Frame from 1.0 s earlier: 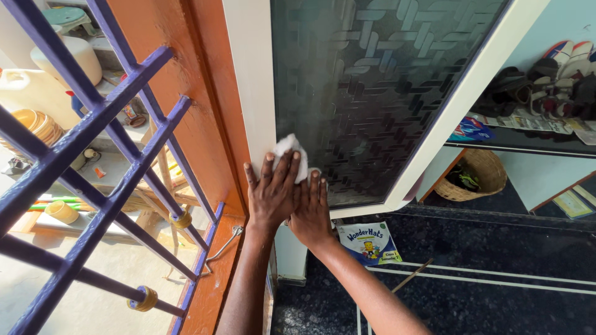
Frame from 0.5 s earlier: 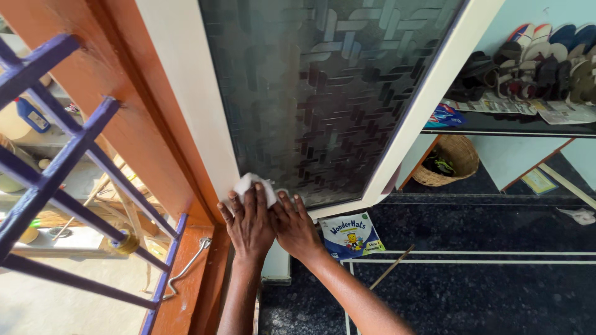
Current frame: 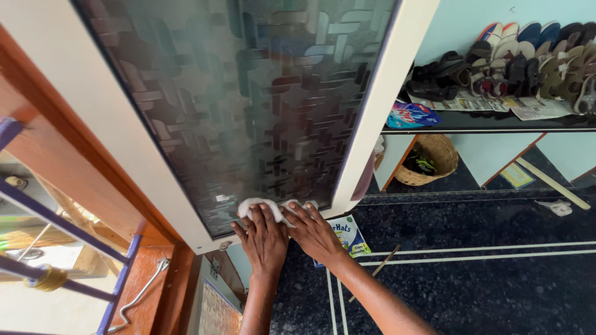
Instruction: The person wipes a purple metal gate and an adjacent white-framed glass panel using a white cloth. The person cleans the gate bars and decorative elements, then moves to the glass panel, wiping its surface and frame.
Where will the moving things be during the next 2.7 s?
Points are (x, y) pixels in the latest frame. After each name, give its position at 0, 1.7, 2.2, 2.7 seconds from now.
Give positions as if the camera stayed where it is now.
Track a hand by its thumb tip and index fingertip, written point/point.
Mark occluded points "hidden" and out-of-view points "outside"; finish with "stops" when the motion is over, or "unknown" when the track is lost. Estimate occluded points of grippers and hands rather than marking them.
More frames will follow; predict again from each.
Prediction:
white cloth: (270, 210) outside (276, 64) (213, 184)
left hand: (280, 224)/(261, 205) outside (304, 94)/(270, 39) (227, 202)/(198, 174)
right hand: (292, 233)/(288, 225) (307, 69)/outside (281, 150)/(293, 98) (243, 219)/(237, 199)

